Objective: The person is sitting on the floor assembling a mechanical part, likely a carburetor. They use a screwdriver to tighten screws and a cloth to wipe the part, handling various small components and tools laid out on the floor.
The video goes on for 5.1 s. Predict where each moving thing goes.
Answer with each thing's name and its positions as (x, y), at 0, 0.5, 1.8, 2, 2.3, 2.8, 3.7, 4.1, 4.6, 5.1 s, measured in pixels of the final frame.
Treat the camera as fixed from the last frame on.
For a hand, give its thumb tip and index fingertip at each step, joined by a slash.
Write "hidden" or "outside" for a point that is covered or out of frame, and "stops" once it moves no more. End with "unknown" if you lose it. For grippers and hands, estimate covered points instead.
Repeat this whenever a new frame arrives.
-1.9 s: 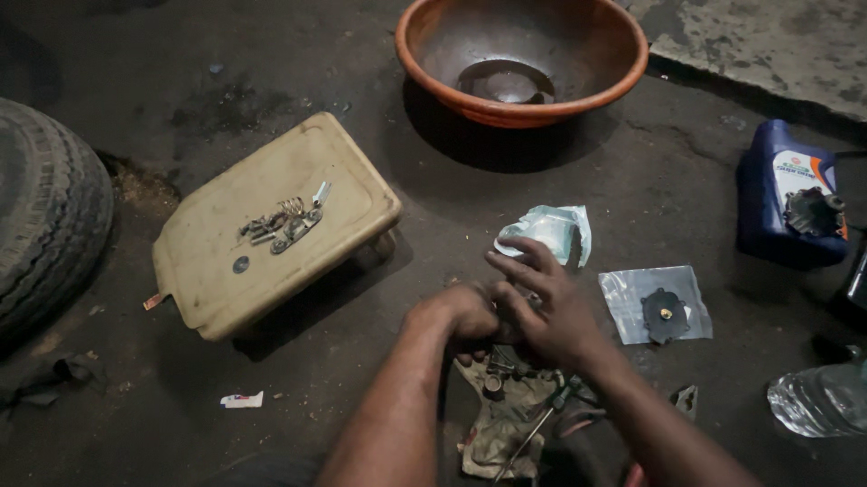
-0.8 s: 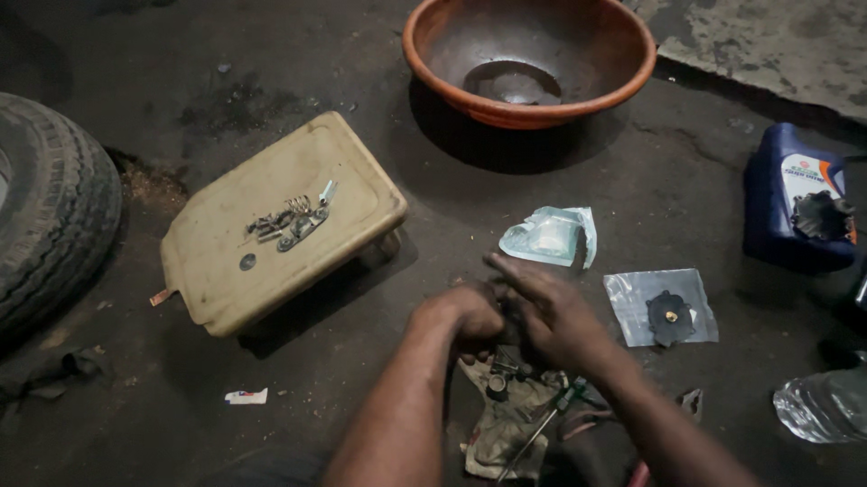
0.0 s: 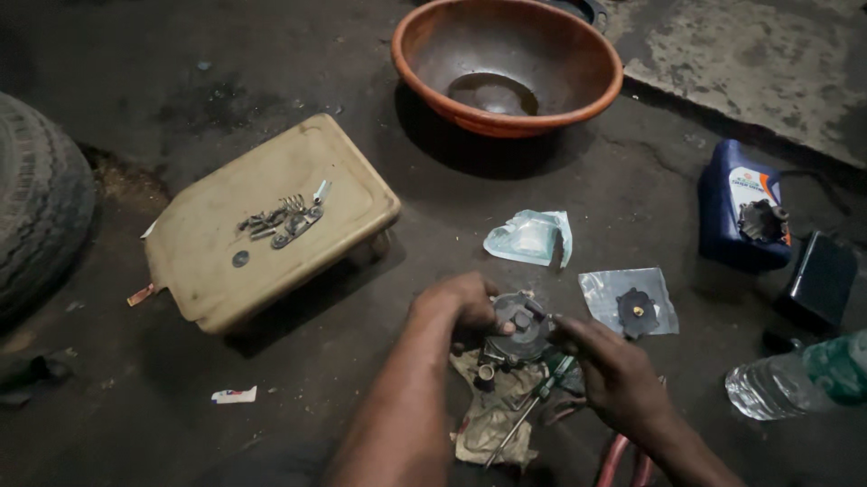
round grey metal carburetor body: (518, 329) (516, 330) (513, 325) (512, 326) (504, 330) (511, 324) (508, 316) (506, 315) (512, 315) (489, 336)
left hand: (511, 334)/(504, 310) (507, 332)/(497, 303) (502, 331)/(504, 309) (500, 329)/(506, 307) (497, 326)/(504, 304) (491, 322)/(500, 301) (502, 322)/(505, 304) (494, 324)/(503, 298) (502, 314)/(500, 302) (490, 295)/(494, 320)
right hand: (577, 352)/(555, 315) (553, 347)/(547, 323) (512, 363)/(507, 330) (533, 359)/(512, 316) (526, 368)/(505, 336) (528, 366)/(506, 331) (523, 353)/(513, 316) (519, 356)/(500, 327) (536, 354)/(516, 313) (511, 328)/(485, 288)

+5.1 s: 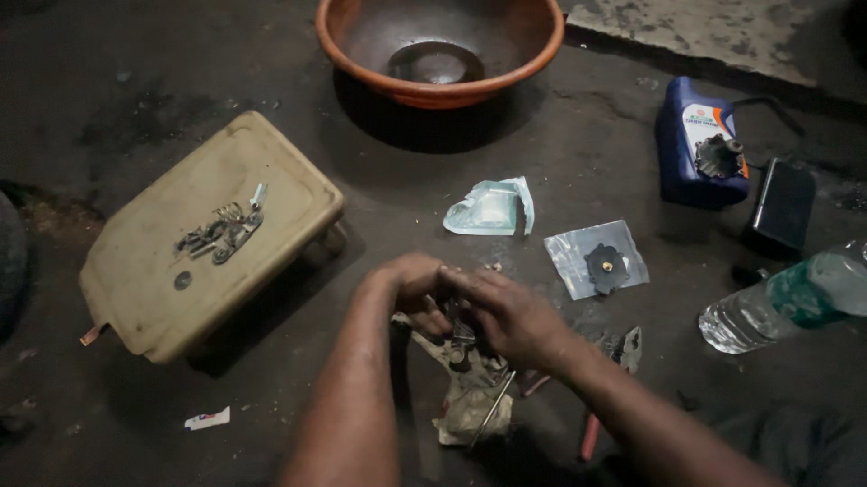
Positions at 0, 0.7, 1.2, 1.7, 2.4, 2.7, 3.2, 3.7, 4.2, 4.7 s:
round grey metal carburetor body: (458, 319) (458, 323) (454, 326) (453, 321) (453, 328) (454, 330) (454, 328) (459, 326) (455, 326) (482, 310)
left hand: (454, 278)/(462, 303) (457, 277)/(451, 302) (456, 274)/(457, 295) (449, 275)/(454, 293) (450, 282)/(451, 297) (447, 280)/(457, 292) (454, 273)/(455, 292) (450, 276)/(453, 293) (459, 282)/(456, 299) (482, 283)/(493, 244)
right hand: (474, 310)/(442, 272) (456, 301)/(447, 281) (444, 308)/(428, 282) (461, 319)/(433, 288) (451, 320)/(428, 292) (444, 308)/(429, 286) (448, 317)/(431, 289) (460, 319)/(427, 288) (458, 318)/(437, 286) (504, 269)/(496, 257)

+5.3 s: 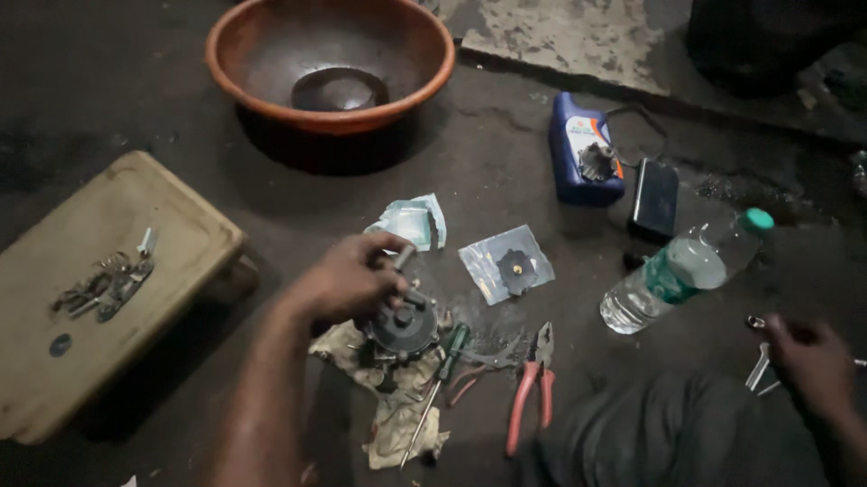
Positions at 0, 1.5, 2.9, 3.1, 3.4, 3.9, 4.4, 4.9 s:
round grey metal carburetor body: (402, 326) (402, 326) (391, 317) (384, 293) (385, 260) (373, 258) (376, 274) (405, 247)
steel socket wrench handle: (805, 344) (445, 278) (500, 280) (495, 268) (485, 261) (488, 239) (502, 252) (491, 259)
slim steel socket: (402, 257) (411, 276) (435, 308) (433, 287) (440, 246) (435, 244) (437, 275) (452, 245)
left hand: (405, 283)/(416, 254) (416, 278)/(419, 291) (387, 283)/(371, 281) (382, 253)/(345, 239) (384, 240)/(360, 222) (357, 239)/(368, 214) (378, 282)/(382, 232) (434, 276)/(420, 212)
right hand: (777, 305)/(772, 325) (443, 286)/(425, 274) (457, 305)/(449, 292) (462, 300)/(449, 280) (475, 265)/(469, 246) (485, 259)/(477, 237) (478, 299)/(459, 271) (499, 257)/(474, 274)

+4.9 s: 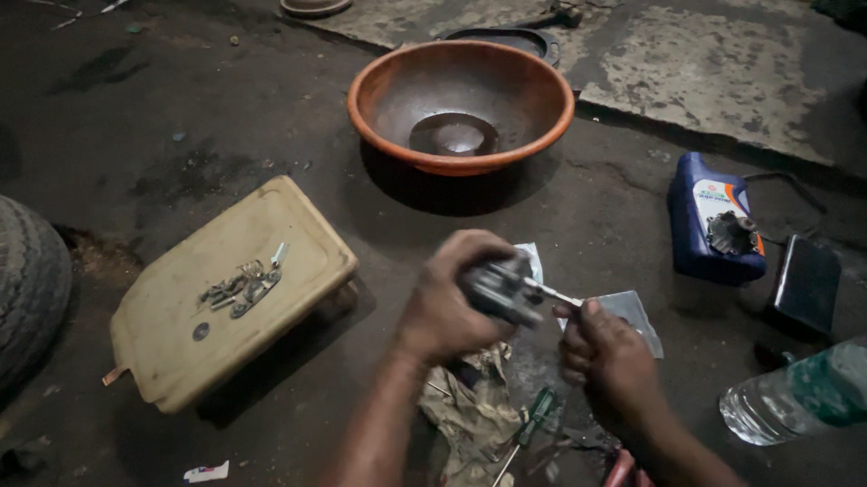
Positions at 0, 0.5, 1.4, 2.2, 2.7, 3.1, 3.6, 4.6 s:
round grey metal carburetor body: (496, 289) (468, 294) (471, 296) (473, 302) (476, 295) (477, 289) (482, 290) (471, 319)
steel socket wrench handle: (585, 315) (623, 308) (581, 334) (624, 315) (591, 326) (589, 334) (589, 347) (612, 314)
slim steel socket: (539, 288) (540, 293) (529, 313) (535, 310) (537, 308) (535, 306) (543, 302) (525, 306)
left hand: (521, 321)/(513, 255) (464, 296)/(468, 250) (488, 316)/(490, 262) (468, 306)/(480, 259) (481, 312)/(487, 257) (482, 310)/(491, 255) (504, 310)/(496, 255) (468, 330)/(487, 291)
right hand: (589, 308)/(559, 321) (581, 320)/(576, 298) (562, 337)/(555, 319) (574, 337)/(563, 314) (571, 332)/(560, 311) (572, 326)/(566, 301) (584, 315)/(583, 290) (568, 338)/(557, 313)

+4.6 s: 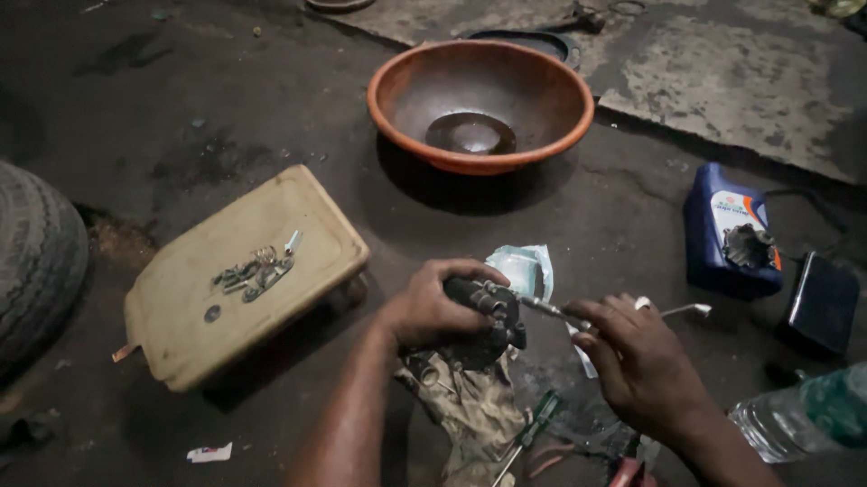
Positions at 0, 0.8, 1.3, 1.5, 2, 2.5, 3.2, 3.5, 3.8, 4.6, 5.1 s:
round grey metal carburetor body: (482, 317) (487, 307) (482, 319) (482, 320) (485, 319) (524, 303) (489, 317) (484, 312) (495, 312) (523, 307) (518, 292)
steel socket wrench handle: (626, 318) (596, 334) (631, 321) (630, 325) (617, 343) (595, 365) (625, 325) (620, 322) (608, 339) (619, 324) (627, 342)
slim steel socket: (538, 306) (537, 296) (552, 301) (534, 312) (530, 317) (562, 279) (536, 305) (526, 309) (541, 307) (567, 288) (591, 281)
left hand: (479, 327)/(500, 289) (503, 333)/(512, 281) (480, 332)/(501, 286) (479, 330)/(499, 289) (490, 341)/(507, 296) (541, 333)/(537, 267) (490, 332)/(509, 289) (490, 337)/(505, 294) (509, 341)/(516, 292) (540, 341)/(542, 273) (541, 331)/(534, 265)
right hand: (579, 339)/(570, 314) (582, 329)/(569, 319) (593, 329)/(588, 311) (572, 347)/(567, 321) (564, 357)/(562, 328) (614, 292)/(580, 307) (574, 343)/(569, 320) (568, 349)/(563, 320) (579, 339)/(578, 323) (617, 307)/(590, 319) (640, 290)/(606, 310)

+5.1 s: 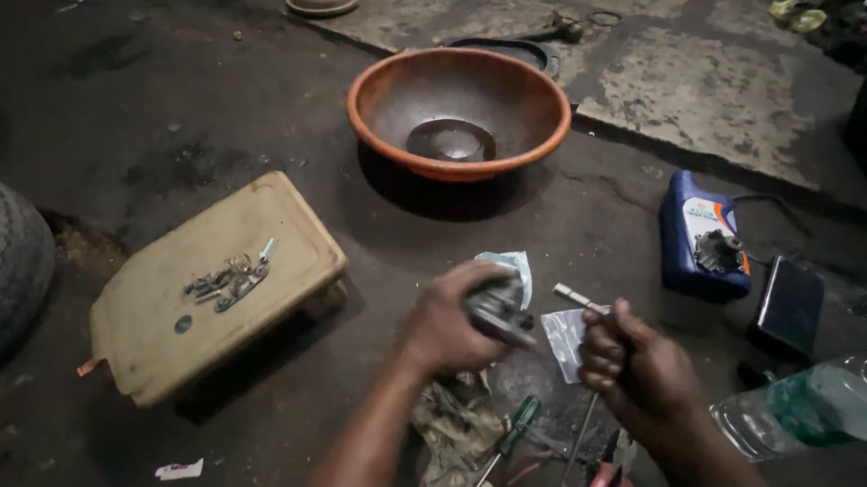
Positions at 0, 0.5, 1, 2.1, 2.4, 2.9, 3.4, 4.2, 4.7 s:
round grey metal carburetor body: (496, 306) (476, 331) (477, 338) (473, 310) (471, 311) (467, 331) (469, 352) (493, 343) (497, 338)
steel socket wrench handle: (603, 354) (611, 338) (603, 352) (567, 355) (561, 358) (592, 335) (609, 340) (592, 373) (581, 349)
slim steel socket: (568, 294) (522, 322) (524, 330) (515, 295) (515, 296) (530, 301) (515, 341) (534, 340) (535, 338)
left hand: (518, 344)/(512, 279) (480, 354)/(496, 308) (483, 361)/(500, 316) (490, 338)/(495, 286) (490, 342)/(493, 286) (468, 345)/(489, 304) (465, 353)/(492, 325) (504, 374)/(522, 330) (510, 359)/(514, 316)
right hand: (614, 303)/(583, 323) (557, 359)/(551, 335) (562, 370)/(559, 344) (560, 313)/(552, 294) (561, 309)/(548, 298) (565, 324)/(563, 329) (548, 373)/(544, 351) (537, 356)/(547, 363) (538, 331)/(552, 360)

